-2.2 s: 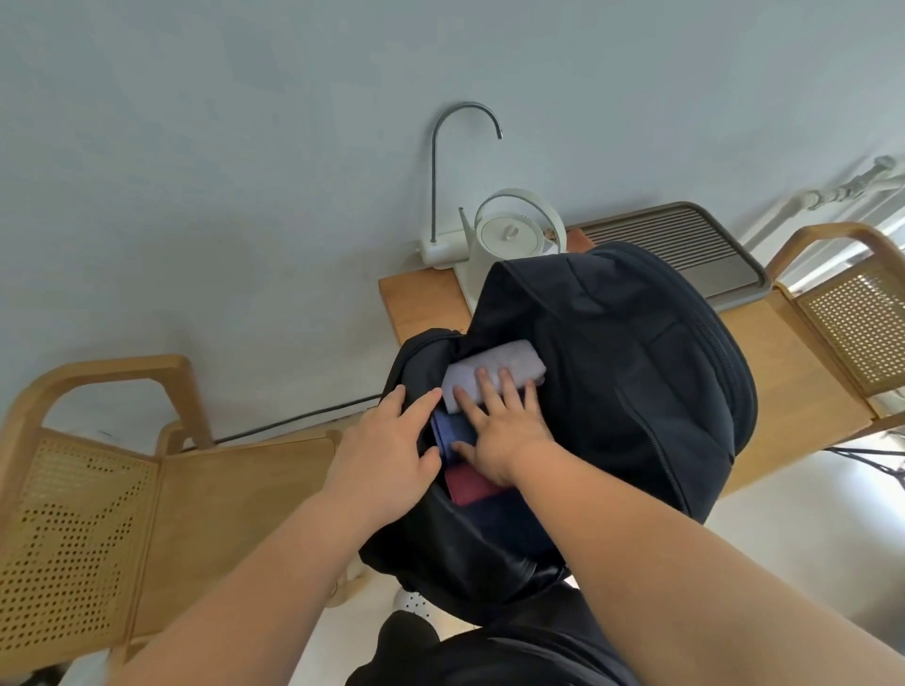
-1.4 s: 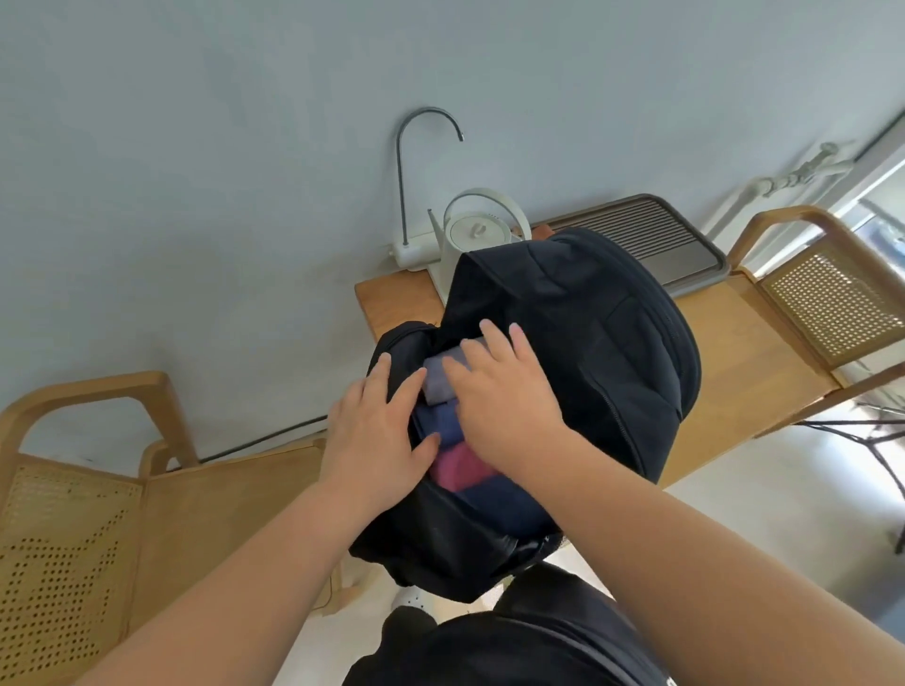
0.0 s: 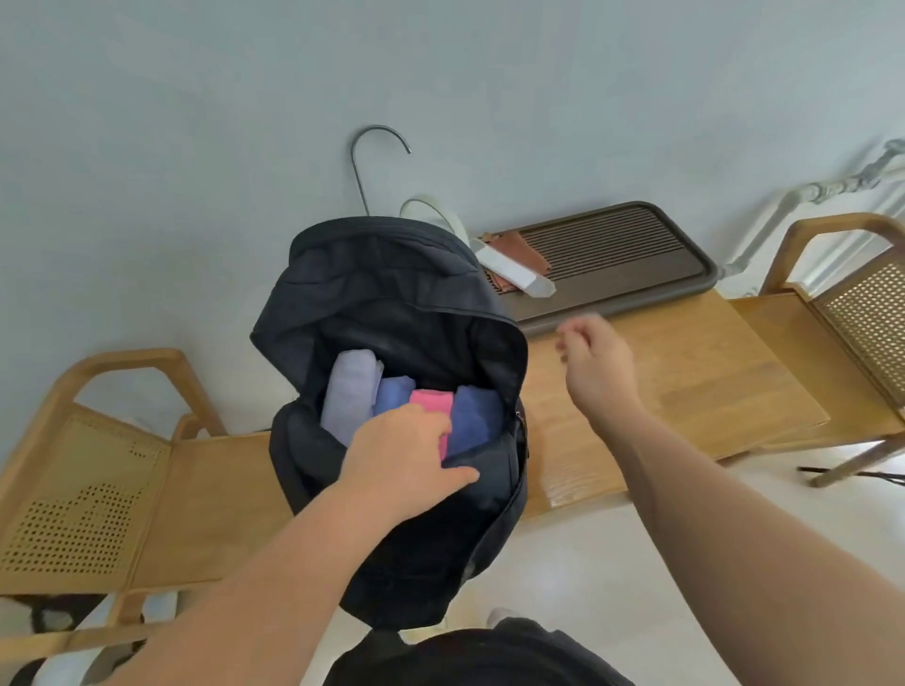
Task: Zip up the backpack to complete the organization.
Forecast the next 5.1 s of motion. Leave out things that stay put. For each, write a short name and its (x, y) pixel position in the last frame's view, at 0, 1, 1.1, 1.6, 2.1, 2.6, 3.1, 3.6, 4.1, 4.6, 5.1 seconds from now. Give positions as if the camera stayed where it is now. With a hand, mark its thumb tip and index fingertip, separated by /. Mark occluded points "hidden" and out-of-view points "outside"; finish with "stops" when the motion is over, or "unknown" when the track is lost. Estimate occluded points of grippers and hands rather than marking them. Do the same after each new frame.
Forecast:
left hand: (481, 463)/(442, 441) (530, 452)/(516, 424) (519, 452)/(513, 429) (480, 437)/(481, 421) (503, 429)/(502, 411) (483, 414)/(483, 416) (483, 406)/(481, 413) (491, 375)/(482, 381) (498, 368)/(486, 379) (487, 358)/(471, 371) (463, 401)/(459, 420)
right hand: (569, 334)/(554, 336) (515, 417)/(512, 415) (516, 416)/(514, 419) (515, 416)/(517, 432) (511, 411)/(517, 424) (521, 423)/(512, 406) (499, 421)/(496, 425) (520, 400)/(520, 402) (507, 386)/(521, 401) (517, 374)/(528, 384) (493, 429)/(496, 435)

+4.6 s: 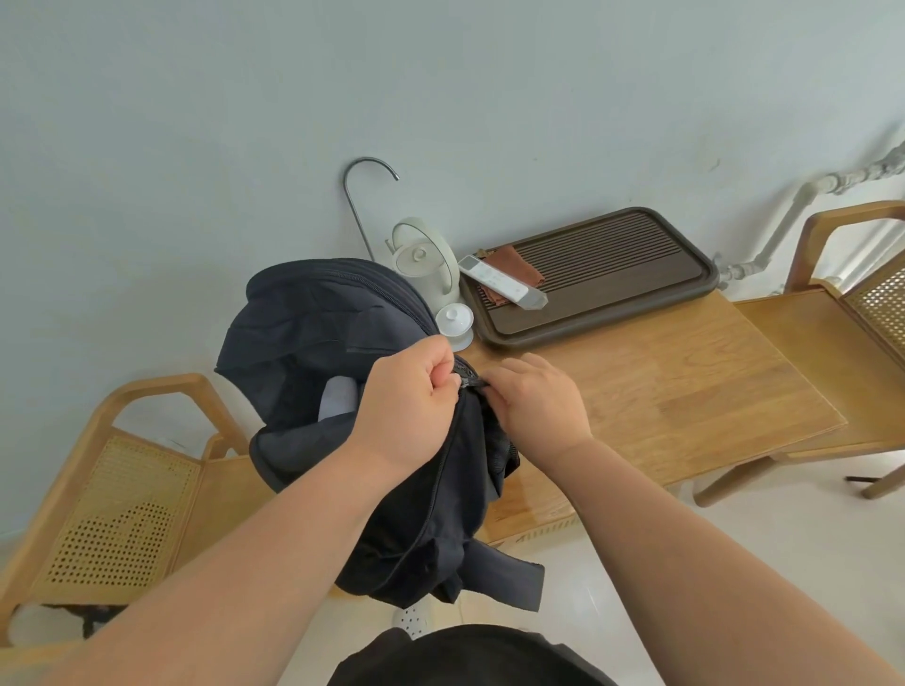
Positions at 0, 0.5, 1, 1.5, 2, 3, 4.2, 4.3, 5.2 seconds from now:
black backpack: (371, 421) (376, 420) (355, 416) (367, 414) (369, 423) (378, 406) (315, 398) (314, 397) (292, 409)
left hand: (444, 373)/(423, 386) (429, 416)/(420, 434) (390, 394)/(387, 415) (373, 368)/(360, 385) (393, 379)/(376, 391) (321, 332)/(303, 344) (241, 406)/(207, 420) (229, 405)/(194, 420) (215, 423)/(173, 437)
right hand: (487, 387)/(497, 397) (460, 443)/(468, 449) (430, 421)/(439, 433) (457, 385)/(463, 392) (432, 399)/(435, 391) (408, 345)/(416, 350) (232, 447)/(258, 374) (260, 427)/(276, 388) (262, 420)/(256, 432)

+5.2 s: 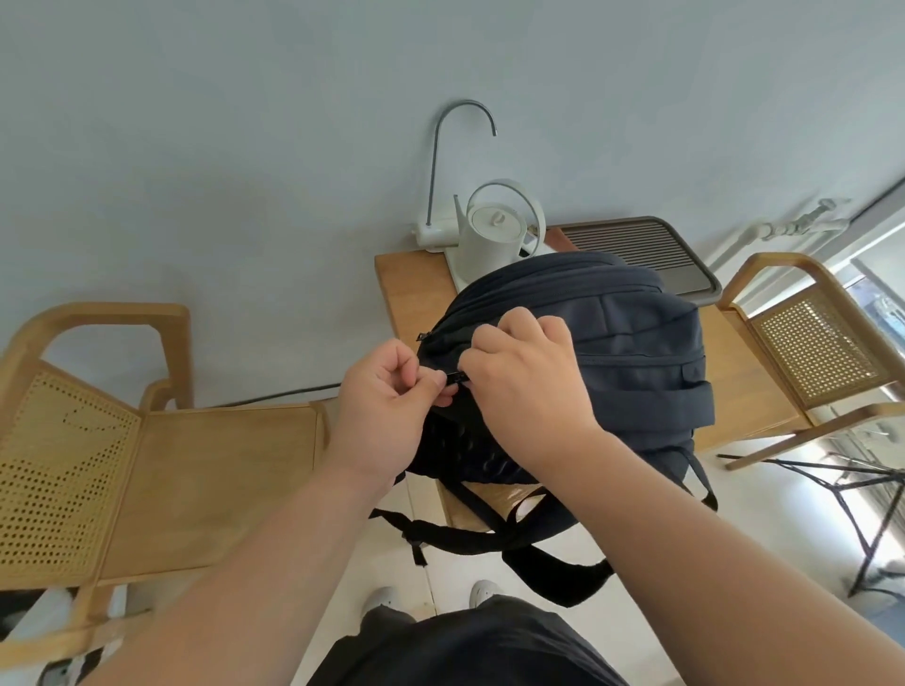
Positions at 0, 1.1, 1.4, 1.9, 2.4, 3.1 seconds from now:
black backpack: (563, 371) (572, 391) (572, 389) (559, 387) (544, 376) (596, 395)
left hand: (430, 377)/(411, 389) (395, 425)/(375, 431) (401, 454)/(380, 459) (404, 457)/(388, 463) (396, 387)/(389, 367) (583, 460)/(540, 368)
right hand: (488, 378)/(490, 391) (504, 397)/(501, 419) (510, 388)/(506, 409) (482, 382)/(487, 409) (417, 355)/(431, 359) (604, 375)/(622, 294)

